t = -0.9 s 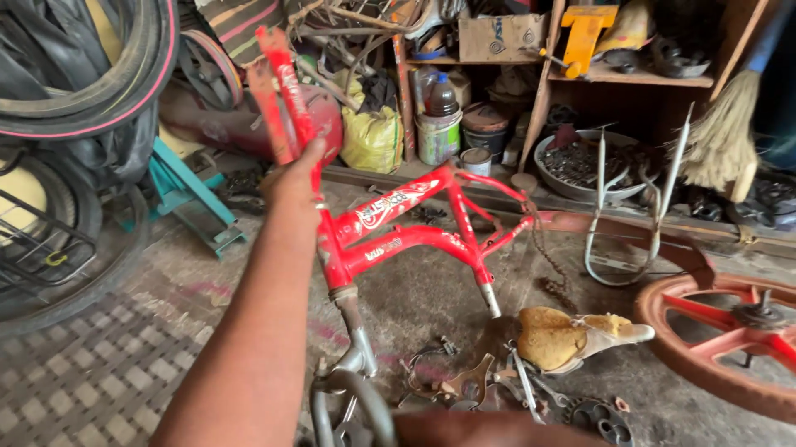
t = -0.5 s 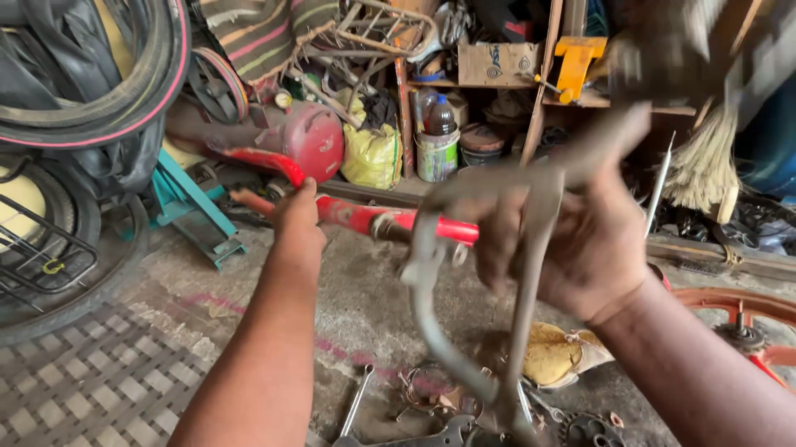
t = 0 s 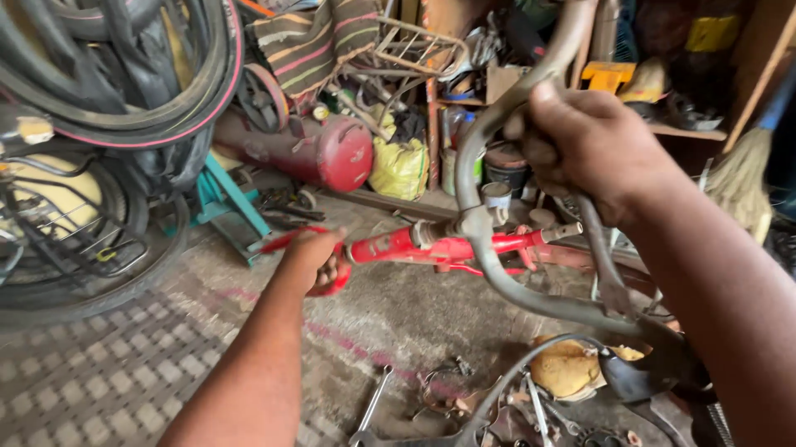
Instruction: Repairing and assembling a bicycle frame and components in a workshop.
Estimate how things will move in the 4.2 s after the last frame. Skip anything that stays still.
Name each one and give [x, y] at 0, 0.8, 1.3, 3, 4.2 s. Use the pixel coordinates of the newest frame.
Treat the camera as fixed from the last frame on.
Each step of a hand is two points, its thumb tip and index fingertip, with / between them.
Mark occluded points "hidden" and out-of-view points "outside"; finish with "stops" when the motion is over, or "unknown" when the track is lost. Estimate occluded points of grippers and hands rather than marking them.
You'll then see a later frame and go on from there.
red bicycle frame with fork and handlebar: [404, 245] [389, 284] [383, 274] [470, 389] outside
left hand: [339, 225]/[334, 249] [424, 245]/[421, 234] [374, 192]/[361, 203] [471, 299]/[450, 303] [574, 280]/[559, 275]
right hand: [540, 80]/[513, 132] [366, 119]/[384, 111] [535, 126]/[549, 111] [547, 334]/[544, 316] outside

